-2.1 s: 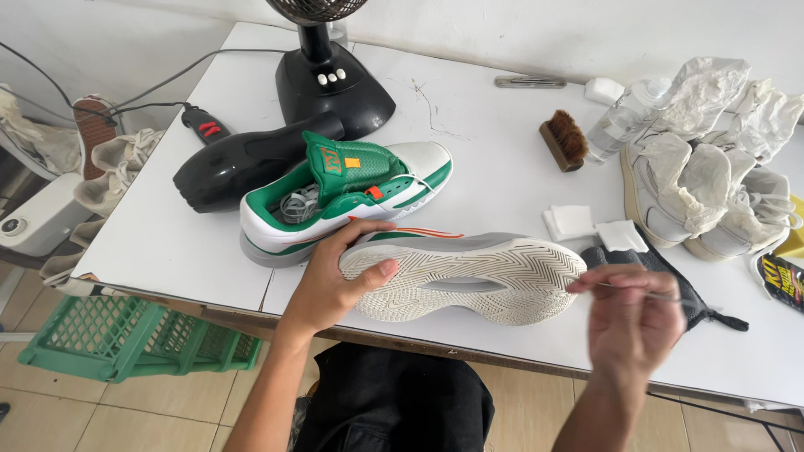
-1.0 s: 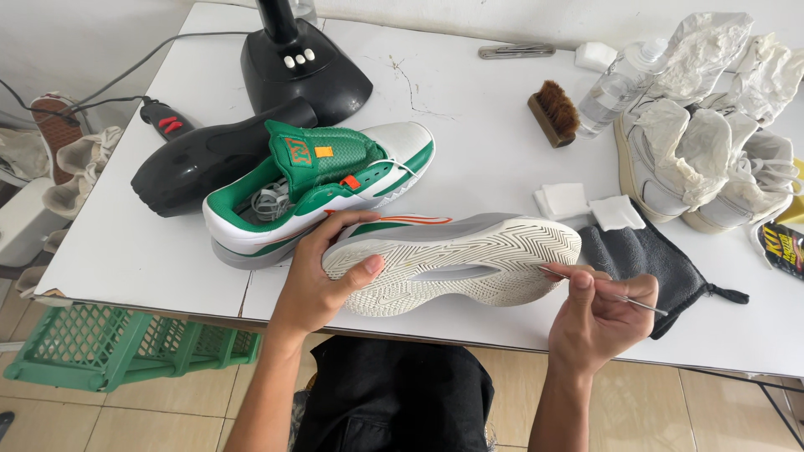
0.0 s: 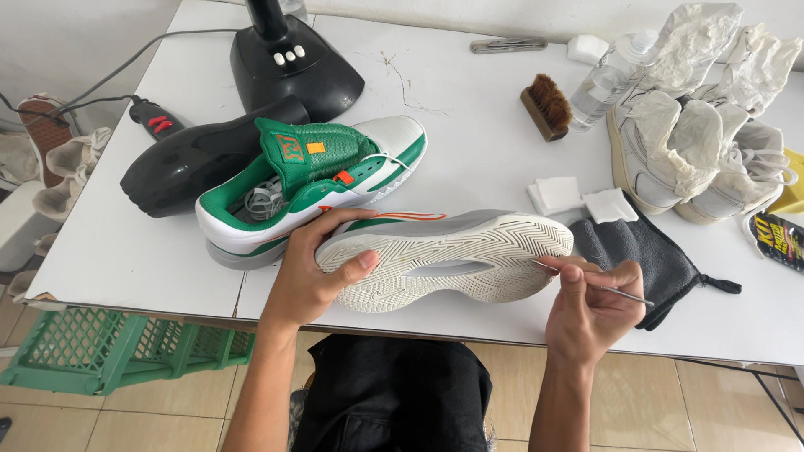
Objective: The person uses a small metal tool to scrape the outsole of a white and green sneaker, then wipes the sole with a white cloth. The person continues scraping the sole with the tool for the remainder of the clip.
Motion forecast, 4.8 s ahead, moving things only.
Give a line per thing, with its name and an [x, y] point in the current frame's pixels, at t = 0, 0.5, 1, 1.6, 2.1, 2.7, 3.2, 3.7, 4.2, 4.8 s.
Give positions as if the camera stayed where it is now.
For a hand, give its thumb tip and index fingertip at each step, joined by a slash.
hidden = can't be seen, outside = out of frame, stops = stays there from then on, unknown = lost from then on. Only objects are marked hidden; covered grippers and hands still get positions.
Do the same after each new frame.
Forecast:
thin metal scraping tool: [593, 282] [591, 285] [593, 284] [594, 284] [583, 276] [568, 271] [567, 270] [544, 281] [534, 279] [525, 273]
right hand: [568, 264]/[584, 279] [562, 262]/[578, 280] [564, 262]/[579, 278] [566, 261]/[581, 277] [546, 258]/[577, 273] [534, 251]/[559, 269] [533, 248]/[556, 265] [504, 263]/[526, 277] [487, 257]/[512, 276] [479, 251]/[500, 267]

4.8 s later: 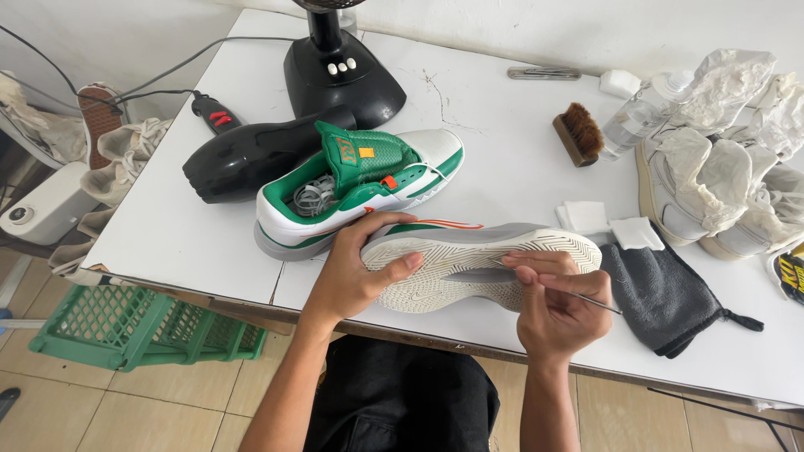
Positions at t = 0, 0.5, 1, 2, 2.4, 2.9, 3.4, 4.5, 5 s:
white and green sneaker with herringbone sole: [481, 265] [481, 263] [480, 263] [479, 255] stops
thin metal scraping tool: [560, 288] [542, 274] [522, 290] [533, 285] [494, 293] [489, 297] [506, 276] [501, 279] [491, 304]
left hand: [423, 261]/[419, 222] [423, 257]/[418, 220] [417, 246]/[418, 216] [404, 218]/[417, 227] [405, 218]/[416, 222] [406, 215]/[416, 222] [406, 223]/[415, 217] stops
right hand: [517, 263]/[536, 280] [506, 264]/[525, 276] [486, 268]/[507, 287] [510, 274]/[538, 285] [450, 278]/[477, 292] [443, 270]/[467, 287] [468, 266]/[491, 271] [472, 263]/[488, 278] [455, 281]/[478, 296]

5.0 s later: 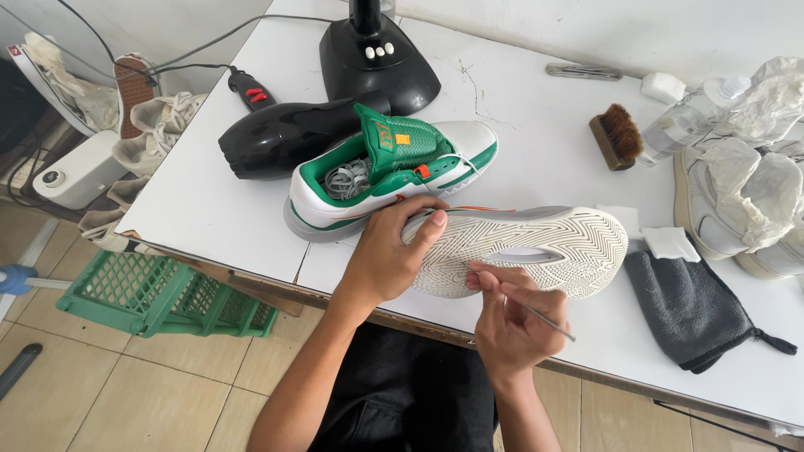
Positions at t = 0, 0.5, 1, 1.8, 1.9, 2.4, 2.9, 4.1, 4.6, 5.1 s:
white and green sneaker with herringbone sole: [514, 251] [515, 250] [517, 251] [505, 289] [508, 292] [506, 291] [499, 288] [502, 281] stops
thin metal scraping tool: [523, 303] [527, 280] [530, 296] [698, 342] [704, 337] [687, 349] [656, 382] [627, 382] [647, 381] [645, 374]
left hand: [441, 213]/[447, 213] [443, 214]/[447, 214] [445, 216]/[448, 216] [432, 223]/[446, 231] [434, 224]/[448, 233] [426, 220]/[445, 232] [417, 219]/[438, 230] [423, 217]/[442, 231] stops
right hand: [487, 277]/[510, 294] [490, 260]/[490, 275] [501, 270]/[511, 290] [642, 306]/[675, 319] [667, 312]/[696, 326] [668, 335]/[679, 341] [619, 353]/[642, 375] [591, 337]/[609, 363] [617, 346]/[637, 372] [607, 336]/[627, 364]

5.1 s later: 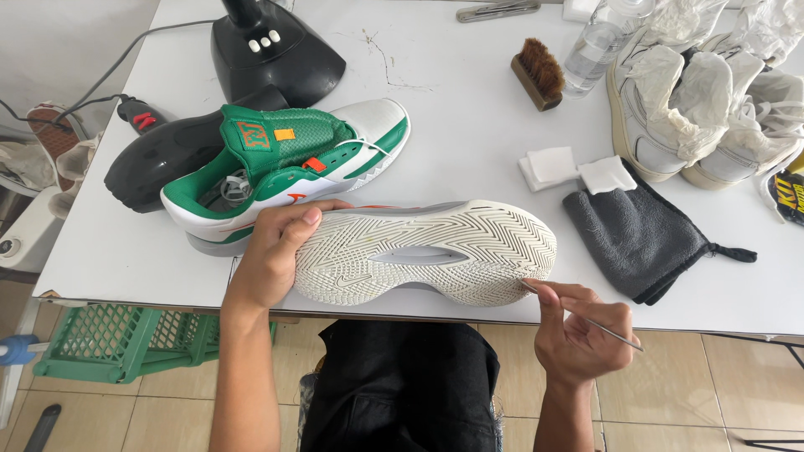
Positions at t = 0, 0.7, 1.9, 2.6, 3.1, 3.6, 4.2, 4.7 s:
thin metal scraping tool: [583, 316] [587, 316] [550, 304] [541, 305] [545, 309] [520, 294] [556, 293] [552, 314]
left hand: [319, 209]/[355, 217] [318, 207]/[351, 212] [320, 209]/[355, 216] [323, 213]/[356, 214] [327, 217]/[357, 213] [344, 239]/[360, 213] [344, 232]/[361, 211] [344, 231]/[363, 211]
right hand: [542, 286]/[565, 310] [551, 286]/[573, 306] [506, 277]/[535, 298] [499, 269]/[519, 294] [487, 276]/[515, 300] [470, 270]/[498, 292] [513, 273]/[538, 290] [512, 282]/[535, 308]

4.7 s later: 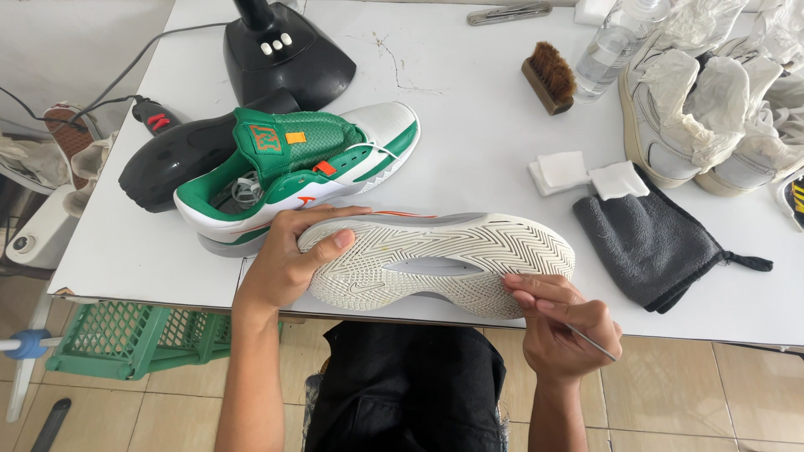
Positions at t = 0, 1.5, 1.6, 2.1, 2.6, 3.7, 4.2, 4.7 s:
white and green sneaker with herringbone sole: [436, 262] [444, 262] [444, 262] [447, 263] [445, 261] [445, 257] [447, 244] [443, 241]
thin metal scraping tool: [562, 320] [571, 291] [570, 293] [568, 286] [555, 309] [552, 281] [569, 264] [481, 299]
left hand: [353, 234]/[372, 214] [363, 241]/[381, 211] [364, 241]/[382, 210] [365, 249]/[382, 214] [366, 243]/[383, 215] [356, 227]/[380, 204] [361, 252]/[391, 207] [360, 236]/[383, 217]
right hand: [521, 287]/[544, 314] [527, 270]/[550, 286] [525, 268]/[550, 288] [528, 269]/[548, 282] [511, 273]/[537, 299] [506, 265]/[532, 278] [534, 251]/[562, 254] [439, 286]/[472, 297]

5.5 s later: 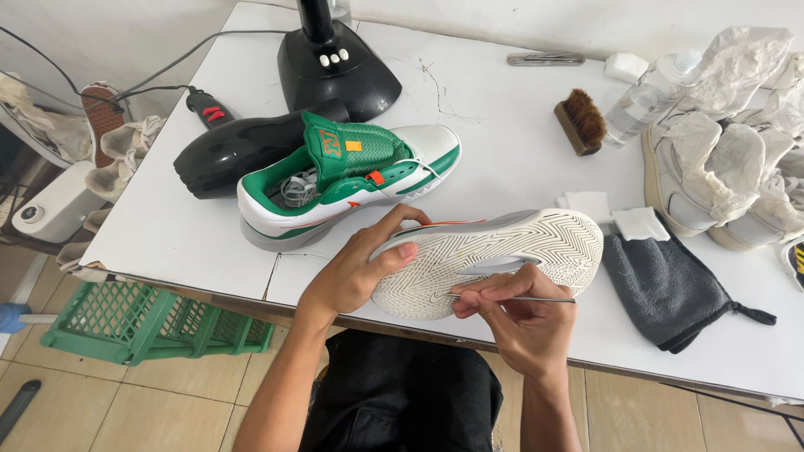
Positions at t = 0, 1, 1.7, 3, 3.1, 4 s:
thin metal scraping tool: [510, 298] [520, 306] [531, 307] [532, 304] [535, 307] [534, 316]
right hand: [469, 293]/[491, 303] [474, 298]/[502, 308] [491, 292]/[512, 305] [489, 295]/[511, 308] [491, 296]/[512, 304] [489, 296]/[505, 310]

